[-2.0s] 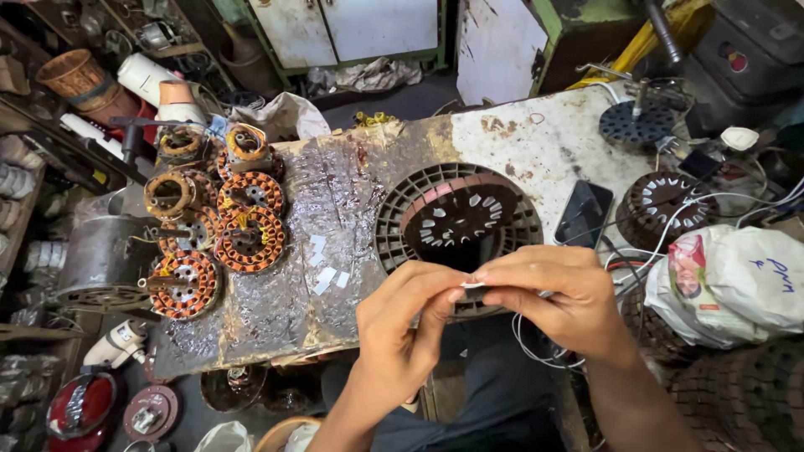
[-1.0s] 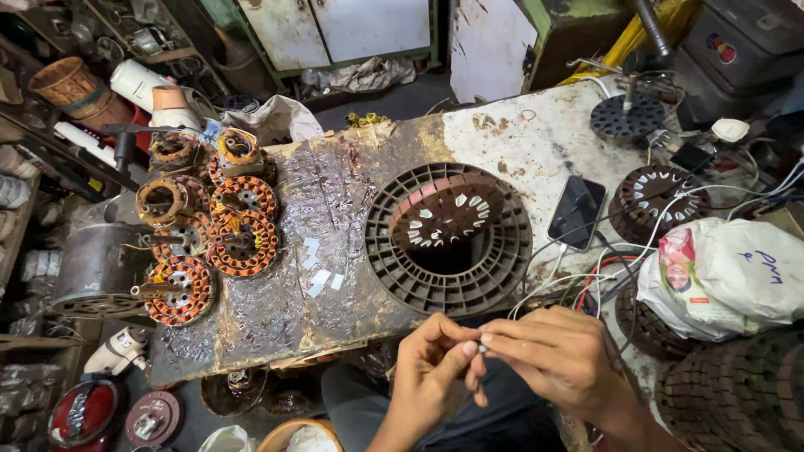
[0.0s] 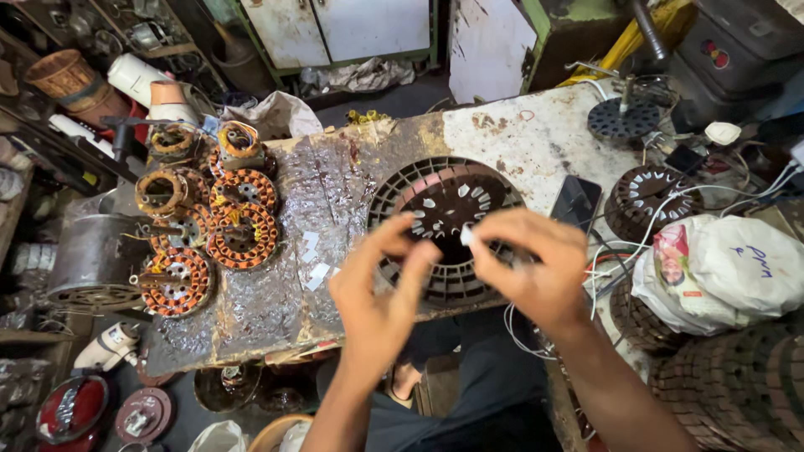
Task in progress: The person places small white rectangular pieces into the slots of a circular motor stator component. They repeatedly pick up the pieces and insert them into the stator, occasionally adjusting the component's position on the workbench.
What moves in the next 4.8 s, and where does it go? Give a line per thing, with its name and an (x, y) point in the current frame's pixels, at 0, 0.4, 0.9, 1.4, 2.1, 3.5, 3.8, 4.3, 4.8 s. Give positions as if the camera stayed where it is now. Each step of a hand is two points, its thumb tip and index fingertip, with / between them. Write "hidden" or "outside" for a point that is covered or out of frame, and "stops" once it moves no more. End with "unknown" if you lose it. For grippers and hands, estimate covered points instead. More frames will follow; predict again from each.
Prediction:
reddish stator core with white slot liners: (452, 208) (441, 203) (458, 192) (449, 202) (439, 201) (563, 92) (560, 121) (541, 109) (542, 118)
small white insulation piece: (467, 235) (445, 191) (448, 195) (451, 198) (443, 193) hidden hidden hidden hidden
short dark metal rod: (518, 255) (474, 218) (479, 211) (509, 193) (493, 157) (625, 50) hidden hidden hidden
left hand: (431, 246)/(409, 215) (415, 195)/(413, 178) (424, 197)/(423, 176) (418, 200)/(418, 180) (436, 200)/(425, 182) (400, 186)/(408, 179) (422, 190)/(420, 185) (429, 194)/(425, 187) (430, 197)/(428, 190)
right hand: (477, 242)/(479, 227) (456, 194)/(460, 180) (463, 185)/(472, 182) (457, 207)/(468, 160) (457, 198)/(444, 172) (575, 100)/(600, 80) (556, 126)/(567, 104) (553, 121)/(554, 119) (555, 144)/(548, 131)

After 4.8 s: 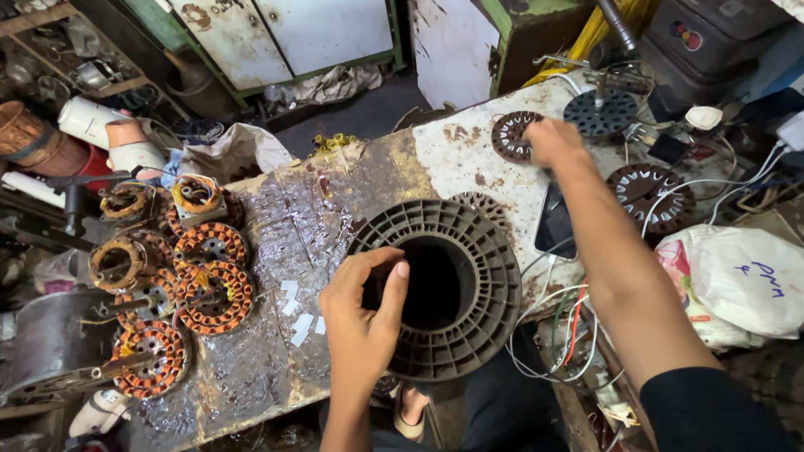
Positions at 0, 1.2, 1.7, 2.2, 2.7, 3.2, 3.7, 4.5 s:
reddish stator core with white slot liners: (518, 137) (529, 174) stops
rusty brown stator core with white mark: (481, 213) (481, 179) (490, 222) (419, 277) (423, 273) (422, 267) (430, 257) (430, 257)
short dark metal rod: hidden hidden hidden (490, 218) (498, 228) (495, 238) (599, 302) outside
left hand: (399, 265)/(396, 255) (300, 409)/(295, 401) (415, 215)/(374, 164) (404, 276)/(387, 250) (408, 282)/(388, 248) (268, 291)/(270, 268) (324, 321)/(311, 316) (383, 387)/(379, 379)
right hand: (533, 153)/(525, 139) (464, 177)/(484, 139) (556, 154)/(503, 131) (456, 257)/(462, 239) (450, 273)/(445, 232) (448, 282)/(446, 230) (551, 263)/(561, 239) outside/(496, 447)

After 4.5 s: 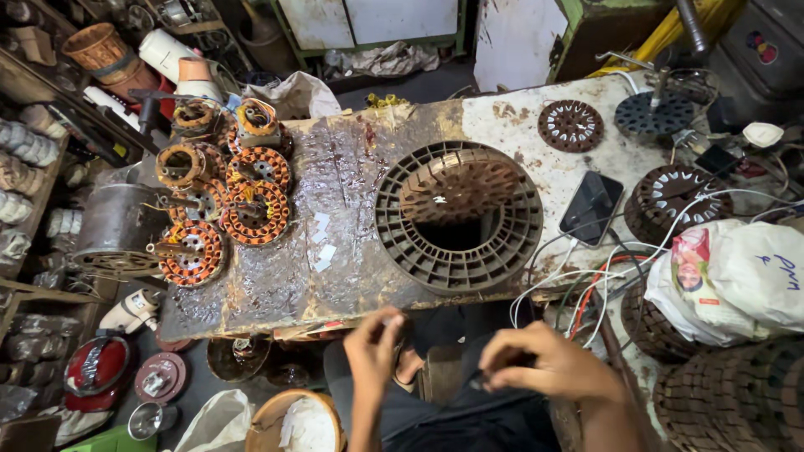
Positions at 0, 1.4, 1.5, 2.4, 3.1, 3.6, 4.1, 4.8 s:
small white insulation piece: hidden (449, 354) (445, 357) (496, 346) (477, 178) (467, 185) stops
short dark metal rod: (482, 380) hidden hidden (544, 355) (522, 204) (510, 214) (519, 173) (515, 160)
left hand: (397, 316)/(394, 310) (441, 360)/(443, 356) (438, 358)/(440, 357) (479, 361)/(470, 329) (464, 210)/(450, 185) (450, 208)/(439, 185) (439, 206)/(432, 179) (455, 192)/(442, 169)
right hand: (498, 384)/(491, 373) (456, 357)/(454, 353) (453, 362)/(454, 356) (506, 358)/(504, 346) (481, 180)/(489, 165) (472, 200)/(476, 174) (465, 186)/(472, 156) (472, 187)/(465, 162)

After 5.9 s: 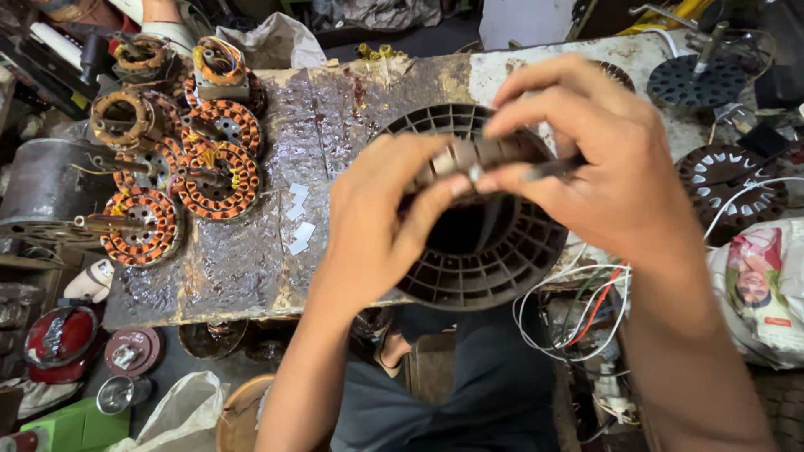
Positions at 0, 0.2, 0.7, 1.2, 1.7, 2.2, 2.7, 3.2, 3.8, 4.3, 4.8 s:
rusty brown stator core with white mark: (477, 166) (464, 151) (460, 143) (442, 150) (447, 166) (465, 165) (403, 82) (502, 376) (538, 185) (499, 214) (512, 197)
large dark ribbed plastic spool: (464, 208) (464, 208) (464, 208) (464, 208) (464, 208) (464, 208) (464, 208) (464, 208) (441, 201) (371, 203) (375, 169)
small white insulation piece: (475, 172) (463, 142) (460, 249) (456, 353) outside hidden hidden hidden hidden hidden hidden
short dark metal rod: (553, 168) (510, 215) (472, 179) (454, 174) (503, 433) (396, 341) (345, 297) (574, 356) hidden hidden (614, 409)
left hand: (463, 185)/(455, 150) (445, 147)/(449, 126) (444, 148)/(443, 135) (435, 149)/(437, 128) (438, 167)/(428, 132) (447, 171)/(424, 154) (357, 128)/(346, 111) (473, 359)/(469, 357) (461, 269)/(433, 246) (409, 273)/(391, 240) (424, 249)/(375, 211)
right hand: (493, 182)/(503, 142) (456, 160)/(474, 140) (455, 155)/(481, 156) (430, 150)/(460, 158) outside/(467, 446) (342, 249)/(346, 235) (334, 291)/(333, 278) (556, 363)/(530, 322) (542, 201)/(544, 181) (505, 222)/(519, 219) (568, 420)/(563, 366)

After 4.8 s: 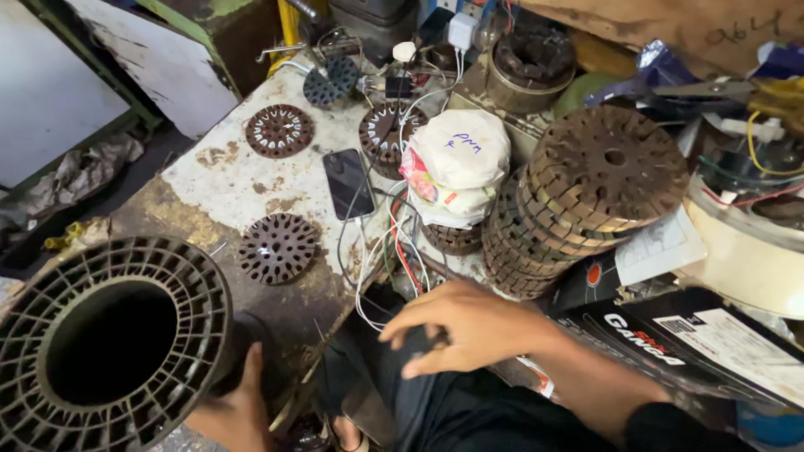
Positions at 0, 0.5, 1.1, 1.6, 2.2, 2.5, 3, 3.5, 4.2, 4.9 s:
large dark ribbed plastic spool: (108, 344) (114, 329) stops
short dark metal rod: (438, 339) (419, 374) (527, 370) (567, 248) (606, 129) (618, 127) (596, 146) (601, 154) (600, 145) hidden
short stack of brown stator cores: (612, 169) (612, 169) (612, 169) (612, 169) (617, 151) (631, 152) (611, 163) (606, 163) (610, 161) (629, 133)
left hand: (254, 346)/(174, 360) (316, 413)/(273, 419) (348, 379)/(324, 365) (552, 270)/(508, 156) (564, 238)/(512, 132) (596, 239)/(529, 115) (633, 232)/(541, 97) (631, 227)/(545, 116) (642, 232)/(528, 86) (607, 227)/(516, 109)
right hand: (416, 379)/(392, 342) (401, 387)/(399, 371) (471, 373)/(469, 339) (559, 278)/(621, 150) (583, 200)/(586, 103) (600, 204)/(601, 96) (583, 222)/(589, 100) (585, 217)/(605, 124) (596, 215)/(608, 110) (615, 164)/(624, 78)

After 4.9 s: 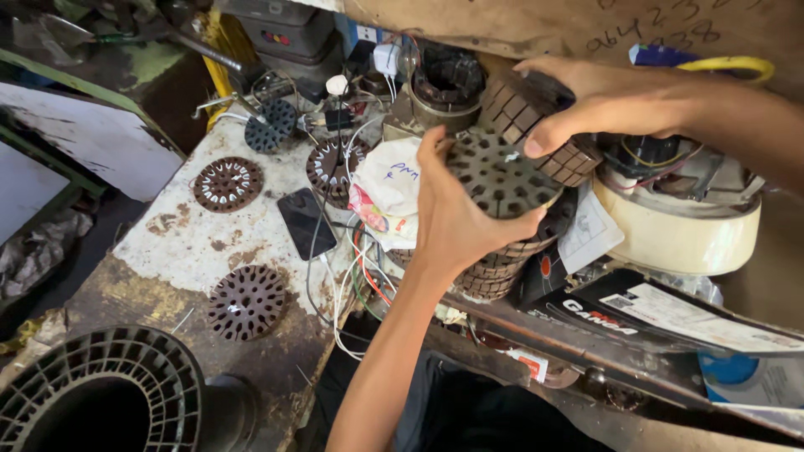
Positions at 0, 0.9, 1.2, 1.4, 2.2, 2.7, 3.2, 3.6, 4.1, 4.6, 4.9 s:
olive stator core with brassy edge: (502, 173) (307, 303) (242, 355) (168, 409) (2, 437) (31, 430) (41, 419) (48, 408) (76, 393) (51, 398) (48, 407)
short dark metal rod: hidden (515, 162) (532, 149) (536, 138) hidden hidden hidden hidden hidden hidden hidden
short stack of brown stator cores: (540, 126) (507, 184) (521, 175) (526, 165) hidden hidden hidden hidden hidden hidden hidden
left hand: (540, 211)/(439, 124) (259, 407)/(250, 270) outside/(196, 307) outside/(111, 362) outside outside outside outside outside outside outside
right hand: (534, 155)/(526, 78) (542, 223)/(487, 120) (558, 210)/(503, 105) (544, 189)/(508, 98) (29, 430)/(17, 401) (76, 407)/(57, 374) (101, 397)/(84, 364) (114, 397)/(88, 360) (137, 380)/(83, 349) (116, 383)/(83, 350) (128, 384)/(82, 351)

